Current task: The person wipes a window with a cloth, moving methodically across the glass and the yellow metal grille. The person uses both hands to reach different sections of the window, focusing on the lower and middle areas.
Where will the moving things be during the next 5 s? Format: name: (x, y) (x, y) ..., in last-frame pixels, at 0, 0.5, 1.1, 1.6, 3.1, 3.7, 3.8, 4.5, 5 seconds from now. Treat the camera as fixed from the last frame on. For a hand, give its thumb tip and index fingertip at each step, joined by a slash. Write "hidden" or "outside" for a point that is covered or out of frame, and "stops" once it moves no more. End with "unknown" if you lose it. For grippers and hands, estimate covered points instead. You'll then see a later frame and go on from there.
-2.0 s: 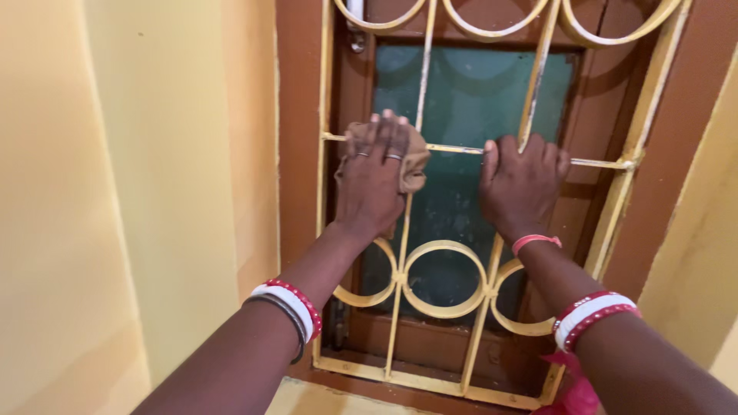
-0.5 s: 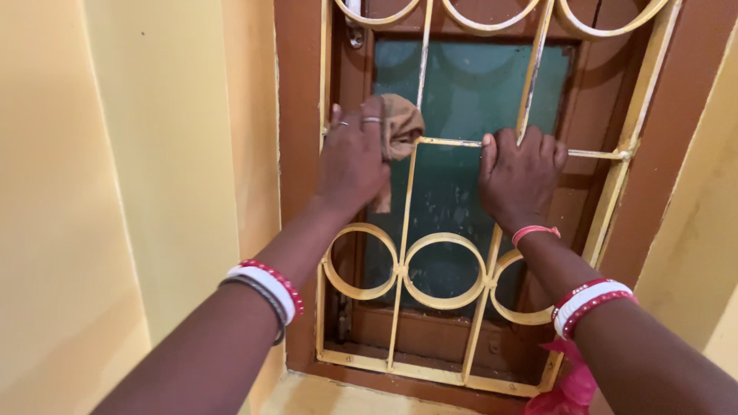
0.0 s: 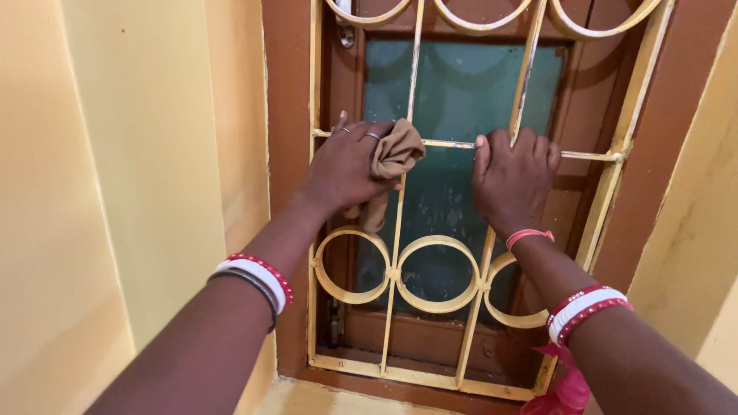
brown cleaning cloth: (386, 156) (396, 152) (345, 153) (403, 155) (426, 157) (391, 138) (432, 141) (355, 147) (380, 158)
left hand: (403, 188)/(398, 121) (396, 164)/(389, 124) (342, 178)/(344, 121) (393, 184)/(396, 121) (432, 188)/(420, 123) (388, 169)/(376, 113) (429, 176)/(413, 110) (362, 176)/(341, 115) (384, 180)/(382, 123)

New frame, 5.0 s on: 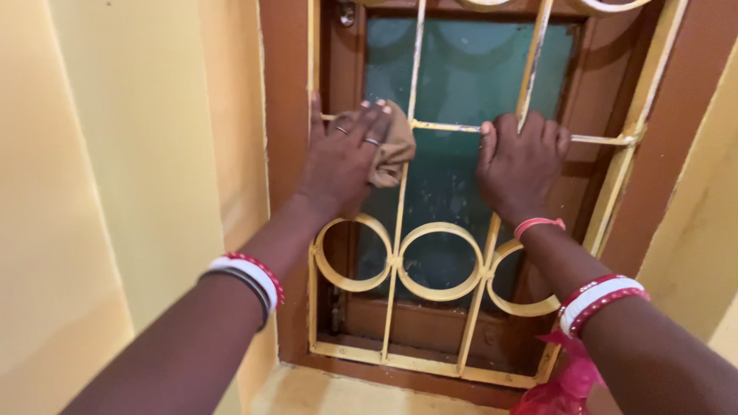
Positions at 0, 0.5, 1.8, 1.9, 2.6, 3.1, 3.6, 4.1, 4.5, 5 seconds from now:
brown cleaning cloth: (381, 144) (387, 128) (340, 141) (344, 142) (346, 141) (428, 117) (405, 253) (406, 180) (393, 271) (376, 368)
left hand: (385, 167)/(382, 107) (390, 153)/(375, 96) (332, 174)/(343, 107) (333, 167)/(340, 101) (347, 166)/(347, 102) (431, 143)/(421, 72) (401, 260)/(419, 223) (398, 206)/(414, 153) (389, 284)/(407, 250) (380, 385)/(392, 352)
right hand: (485, 125)/(500, 130) (486, 125)/(499, 131) (487, 125)/(503, 135) (487, 126)/(501, 134) (485, 124)/(500, 130) (487, 124)/(502, 128) (483, 138)/(500, 127) (460, 213)/(481, 177) (463, 221)/(475, 198) (460, 227)/(475, 204)

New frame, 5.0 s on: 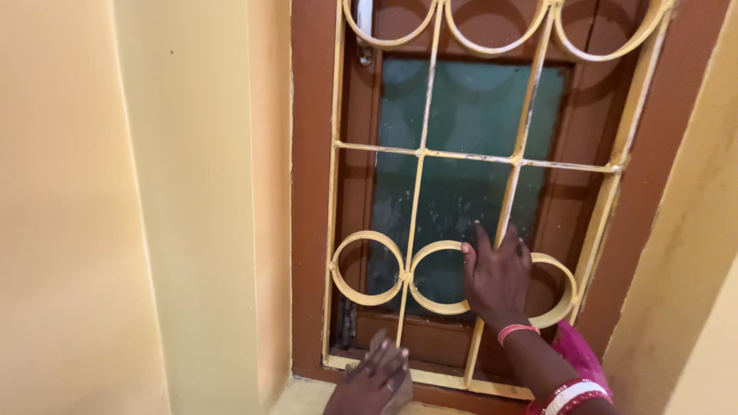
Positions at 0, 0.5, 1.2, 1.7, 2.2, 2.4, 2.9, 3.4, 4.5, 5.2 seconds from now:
brown cleaning cloth: (386, 382) (422, 341) (452, 290) (503, 234) (498, 230) (508, 182) (495, 257) (498, 235) (464, 282) (499, 239)
left hand: (390, 398)/(402, 365) (425, 347)/(404, 289) (456, 259)/(433, 250) (424, 319)/(415, 246) (412, 314)/(416, 249) (415, 312)/(417, 248) (415, 318)/(415, 250) (417, 316)/(415, 249) (420, 330)/(414, 250) (420, 331)/(416, 250)
right hand: (467, 246)/(480, 224) (442, 274)/(449, 248) (453, 290)/(446, 267) (489, 245)/(483, 215) (485, 248)/(477, 218) (502, 201)/(492, 174) (485, 272)/(479, 247) (482, 244)/(484, 222) (469, 302)/(473, 262) (498, 254)/(505, 216)

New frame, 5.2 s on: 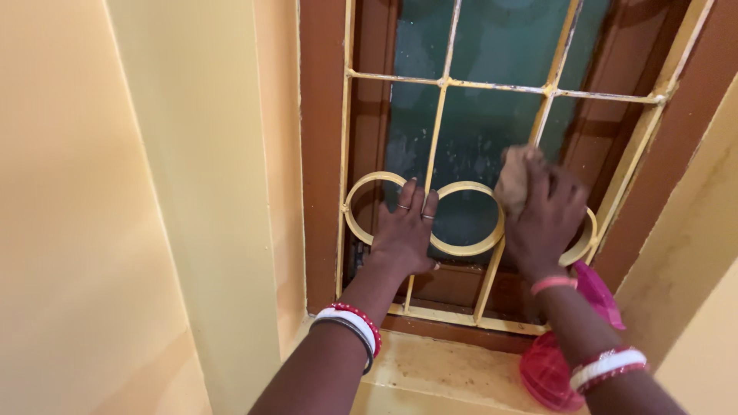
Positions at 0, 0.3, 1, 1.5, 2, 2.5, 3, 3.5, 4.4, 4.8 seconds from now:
brown cleaning cloth: (520, 179) (520, 182) (521, 201) (525, 206) (544, 207) (564, 207) (518, 217) (483, 285) (471, 322) (450, 311)
left hand: (434, 270)/(431, 192) (437, 271)/(430, 192) (436, 269)/(431, 193) (436, 273)/(429, 194) (435, 274)/(431, 193) (438, 275)/(431, 192) (443, 259)/(428, 196) (416, 334)/(402, 286) (417, 356)/(394, 302) (405, 339)/(391, 301)
right hand: (517, 195)/(529, 154) (524, 195)/(523, 158) (504, 208)/(518, 180) (514, 226)/(529, 184) (536, 222)/(546, 184) (544, 233)/(578, 190) (504, 236)/(515, 199) (482, 309)/(478, 272) (473, 337)/(462, 304) (438, 323)/(435, 293)

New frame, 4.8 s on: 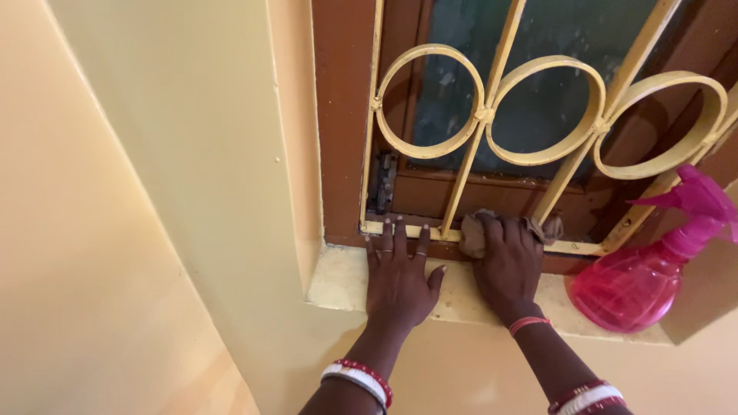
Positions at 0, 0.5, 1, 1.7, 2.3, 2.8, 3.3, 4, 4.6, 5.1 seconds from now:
brown cleaning cloth: (498, 233) (476, 235) (464, 232) (464, 234) (470, 239) (462, 234) (467, 237) (512, 241) (516, 238) (548, 184)
left hand: (445, 266)/(424, 224) (441, 274)/(407, 222) (437, 277)/(410, 221) (436, 277)/(404, 221) stops
right hand: (482, 247)/(480, 212) (462, 258)/(459, 220) (447, 248)/(460, 212) (455, 250)/(460, 211) (461, 257)/(463, 220) (455, 254)/(460, 216) (466, 259)/(462, 223) (501, 252)/(503, 228) (510, 245)/(511, 222) (537, 196)/(553, 175)

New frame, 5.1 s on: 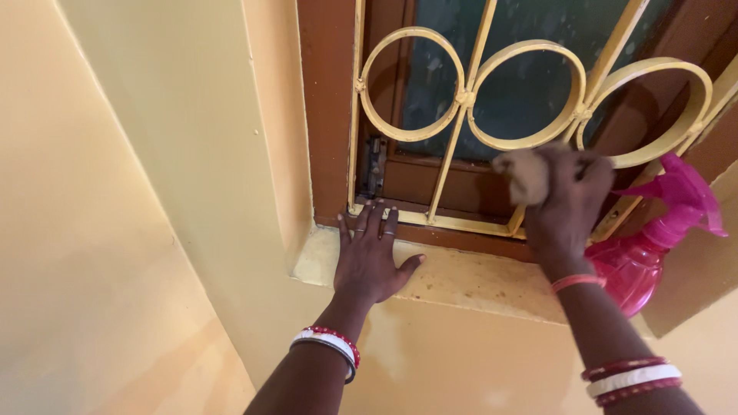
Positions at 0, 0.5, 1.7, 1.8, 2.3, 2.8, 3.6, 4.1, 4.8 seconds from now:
brown cleaning cloth: (535, 173) (478, 211) (444, 188) (464, 141) (431, 224) (466, 224) (406, 222) (454, 232) (462, 170)
left hand: (422, 259)/(392, 208) (424, 256)/(392, 207) (422, 261)/(391, 209) (423, 259)/(392, 208) (420, 261)/(391, 212) (422, 261)/(393, 208) (383, 241)/(368, 197) (390, 242)/(385, 210) (397, 243)/(396, 203)
right hand: (524, 185)/(540, 163) (492, 238)/(488, 198) (447, 201)/(437, 168) (462, 163)/(459, 129) (430, 245)/(423, 212) (460, 248)/(470, 214) (398, 246)/(403, 208) (454, 250)/(458, 223) (463, 163)/(485, 140)

